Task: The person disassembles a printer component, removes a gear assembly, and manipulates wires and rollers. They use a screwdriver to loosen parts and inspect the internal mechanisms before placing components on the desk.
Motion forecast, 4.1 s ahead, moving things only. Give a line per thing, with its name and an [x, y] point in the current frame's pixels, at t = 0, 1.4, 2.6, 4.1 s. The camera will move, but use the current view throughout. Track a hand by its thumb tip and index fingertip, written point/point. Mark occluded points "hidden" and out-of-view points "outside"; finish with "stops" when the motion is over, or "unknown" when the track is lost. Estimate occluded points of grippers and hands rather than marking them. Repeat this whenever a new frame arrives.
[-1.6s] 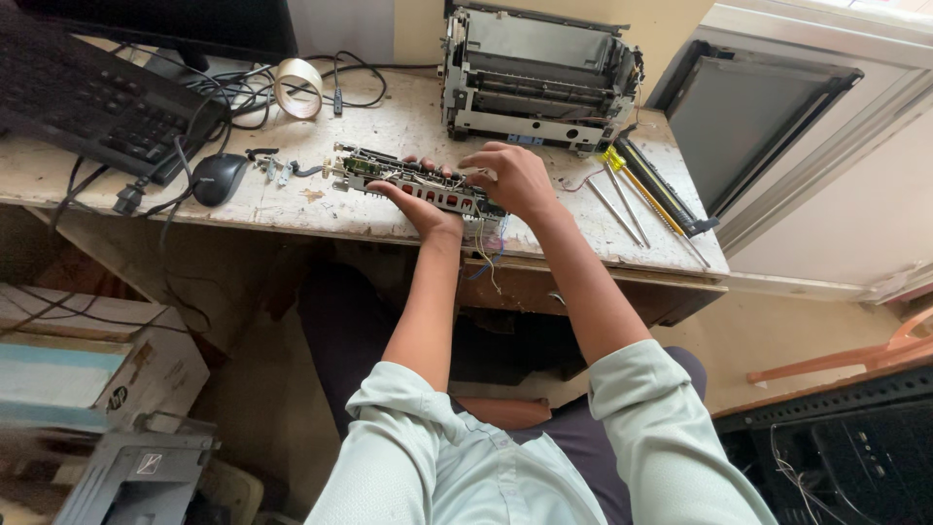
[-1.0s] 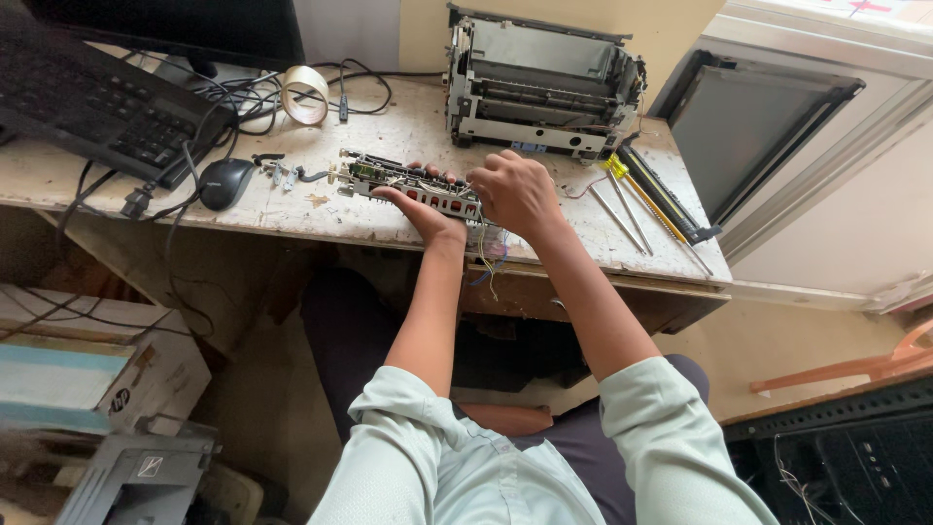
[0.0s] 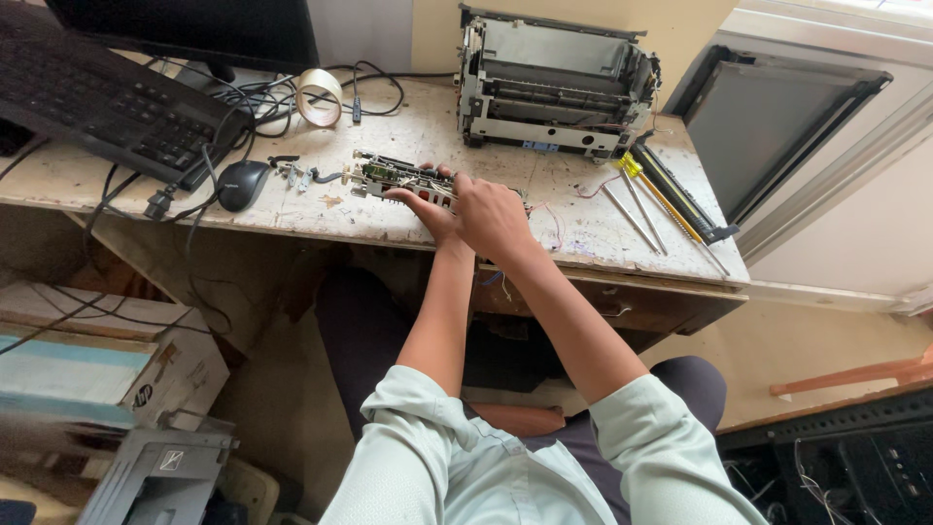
black fuser housing with red roller: [434, 185] [430, 186] [511, 147] [506, 204]
blue-gray fuser film sleeve: hidden hidden [512, 142] [501, 217]
left hand: [384, 196]/[428, 168] [383, 201]/[432, 163] [549, 169]/[508, 139] [507, 222]/[496, 189]
right hand: [454, 201]/[459, 185] [432, 213]/[429, 202] [574, 182]/[557, 182] [582, 203]/[604, 193]

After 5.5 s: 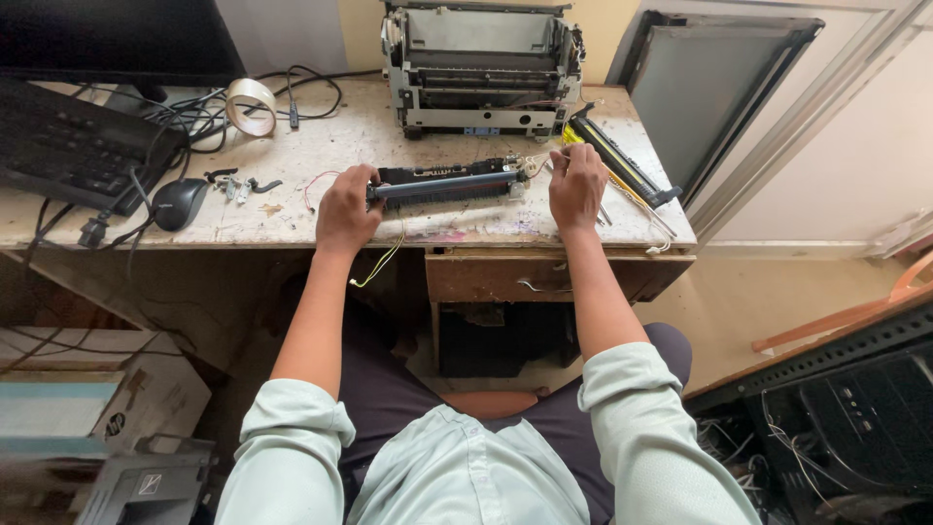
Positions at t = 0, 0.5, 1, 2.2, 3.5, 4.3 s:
blue-gray fuser film sleeve: [442, 185] [456, 205] [465, 216] [453, 228] stops
heating element bar with wires: [442, 185] [456, 205] [465, 216] [453, 228] stops
small black end cap: [520, 176] [541, 204] [545, 204] [533, 216] stops
left hand: [382, 191]/[372, 180] [378, 204]/[379, 196] [400, 235]/[393, 205] [375, 209]/[359, 169] [379, 213]/[360, 170] [362, 209]/[361, 192]
right hand: [553, 146]/[564, 154] [578, 160]/[582, 172] [573, 175]/[580, 177] [525, 183]/[537, 177] stops

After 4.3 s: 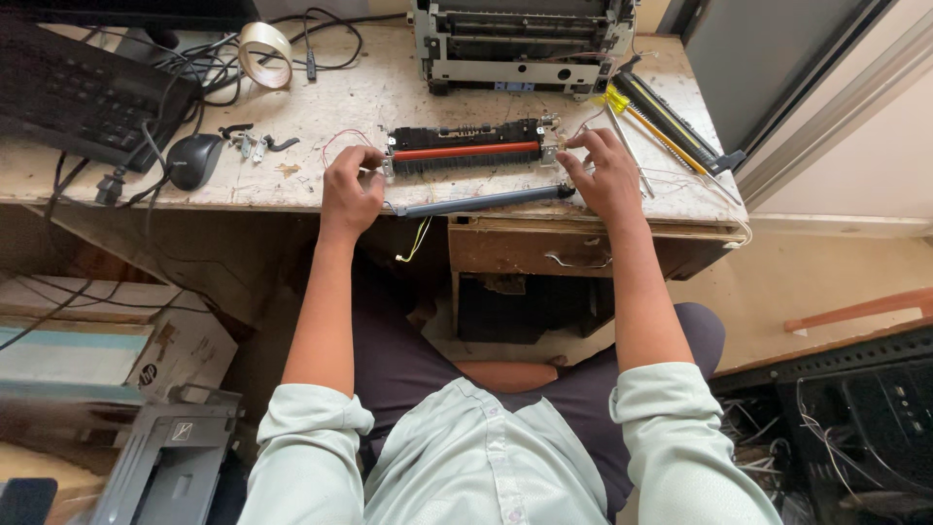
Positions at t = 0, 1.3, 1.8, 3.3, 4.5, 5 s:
black fuser housing with red roller: [466, 146] [474, 150] [477, 147] [462, 124] [434, 99] [426, 101]
blue-gray fuser film sleeve: [478, 201] [478, 201] [478, 201] [488, 203] [484, 196] [509, 169]
heating element bar with wires: [478, 201] [478, 201] [478, 201] [488, 203] [484, 196] [509, 169]
left hand: [380, 174]/[380, 155] [398, 185]/[396, 180] [402, 186]/[400, 177] [386, 157]/[385, 143] [429, 122]/[415, 73] [495, 187]/[477, 185]
right hand: [557, 155]/[572, 148] [565, 149]/[572, 148] [568, 145]/[571, 142] [548, 200]/[559, 178] [543, 196]/[554, 179] [561, 169]/[584, 147]

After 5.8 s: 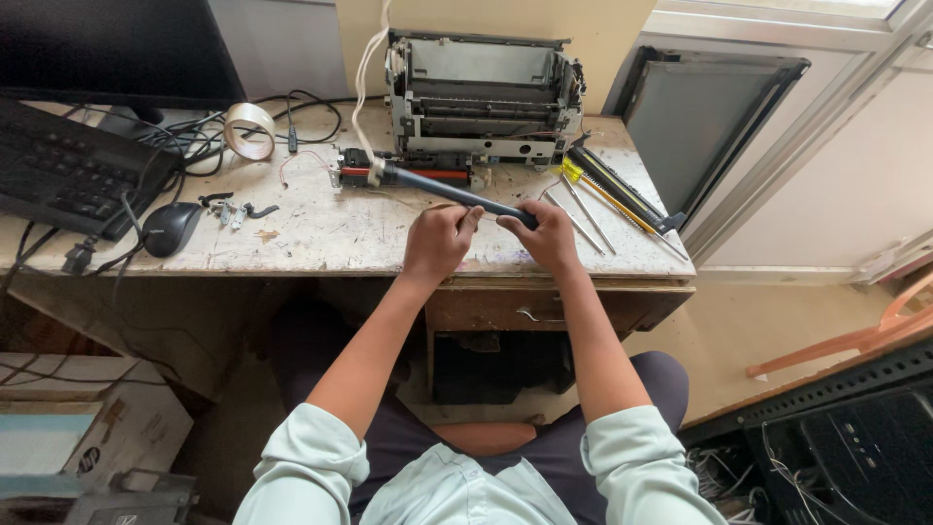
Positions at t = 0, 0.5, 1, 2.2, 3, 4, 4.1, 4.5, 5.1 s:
blue-gray fuser film sleeve: [458, 194] [452, 209] [451, 211] [454, 223] [455, 222] [433, 229] [432, 229] [432, 226] [448, 229]
heating element bar with wires: [449, 191] [442, 209] [441, 212] [435, 224] [434, 223] [424, 228] [424, 227] [426, 226] [440, 230]
small black end cap: [531, 222] [529, 208] [519, 195] [520, 219] [522, 219] [541, 194] stops
left hand: [481, 213]/[472, 226] [471, 211]/[453, 202] [476, 220]/[448, 218] [449, 201]/[434, 234] [448, 200]/[434, 232] [456, 204]/[439, 228] [456, 205]/[440, 227] [461, 205]/[445, 227] [399, 229]/[393, 215]
right hand: [497, 220]/[508, 215] [502, 226]/[510, 201] [545, 194]/[547, 174] [505, 221]/[508, 213] [504, 219]/[507, 211] [537, 191]/[541, 189] [534, 197]/[547, 195] [547, 199]/[557, 186] [491, 237]/[499, 225]

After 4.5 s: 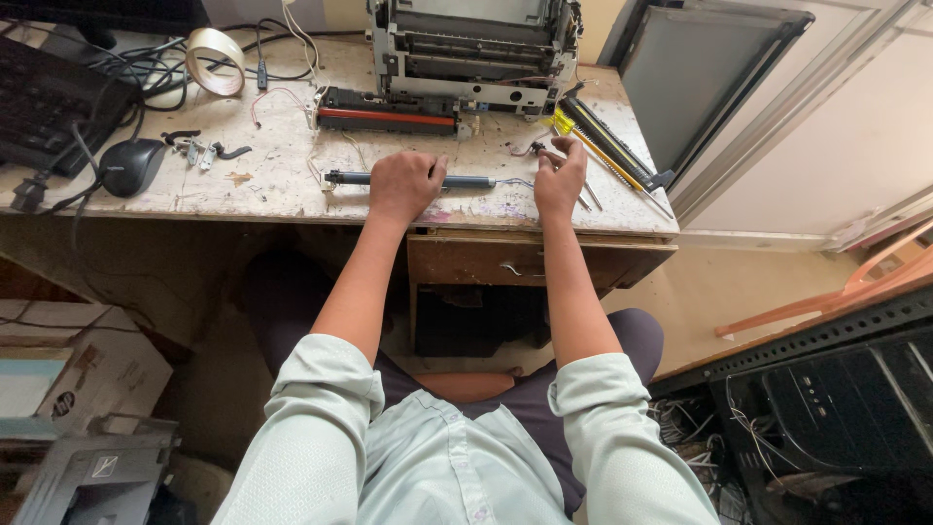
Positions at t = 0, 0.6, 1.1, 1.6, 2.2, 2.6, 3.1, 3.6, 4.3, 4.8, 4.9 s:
blue-gray fuser film sleeve: [415, 179] [432, 184] [428, 181] [502, 183] [540, 182] [543, 187] [541, 188] [560, 187] [576, 181] [509, 214] [503, 225]
left hand: [446, 158]/[428, 181] [380, 182]/[373, 166] [360, 198]/[354, 169] [359, 181]/[351, 165] [329, 142]/[319, 184] [336, 136]/[323, 180] [347, 166]/[342, 162] [328, 153]/[319, 158] [333, 158]/[324, 168] stops
right hand: [536, 155]/[547, 141] [477, 193]/[485, 181] [400, 192]/[403, 169] [447, 186]/[455, 176] [490, 180]/[498, 176] [493, 179]/[501, 183] [485, 190]/[503, 185] [511, 195]/[523, 184] [537, 198]/[530, 183] [525, 229]/[525, 200] [536, 235]/[533, 206]

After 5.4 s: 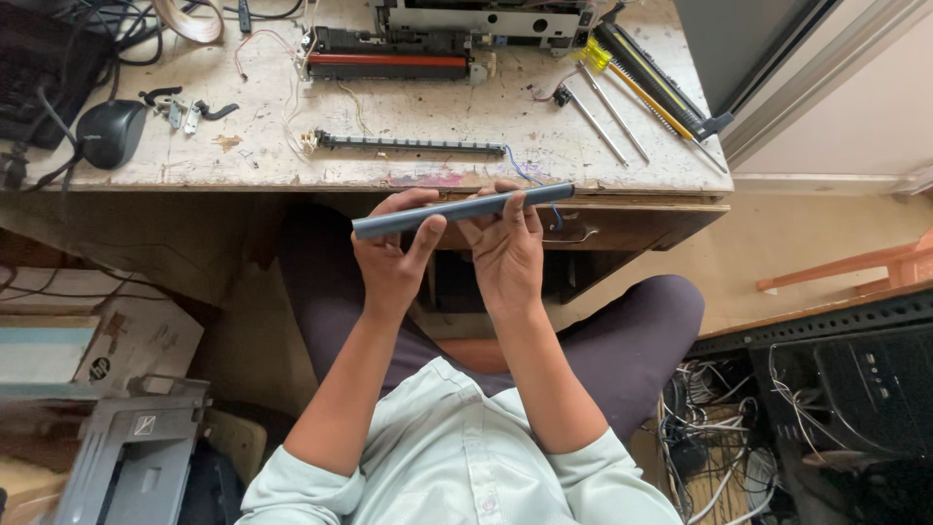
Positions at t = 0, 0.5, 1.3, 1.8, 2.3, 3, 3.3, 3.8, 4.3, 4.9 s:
blue-gray fuser film sleeve: [464, 210] [435, 218] [428, 220] [416, 233] [413, 235] [417, 244] [416, 241] [414, 239] [426, 234] [460, 216]
left hand: [445, 220]/[434, 197] [408, 210]/[411, 237] [412, 218]/[406, 241] [418, 223]/[412, 239] [413, 225]/[403, 241] [423, 236]/[414, 251] [417, 231]/[410, 249] [410, 229]/[406, 253] [414, 229]/[420, 257] [448, 240]/[437, 219]
right hand: [526, 198]/[503, 187] [492, 204]/[463, 196] [484, 211]/[460, 199] [461, 227]/[446, 211] [453, 234]/[441, 215] [532, 218]/[458, 218] [517, 216]/[463, 215] [517, 215]/[457, 214] [485, 220]/[465, 203] [472, 232]/[449, 215]

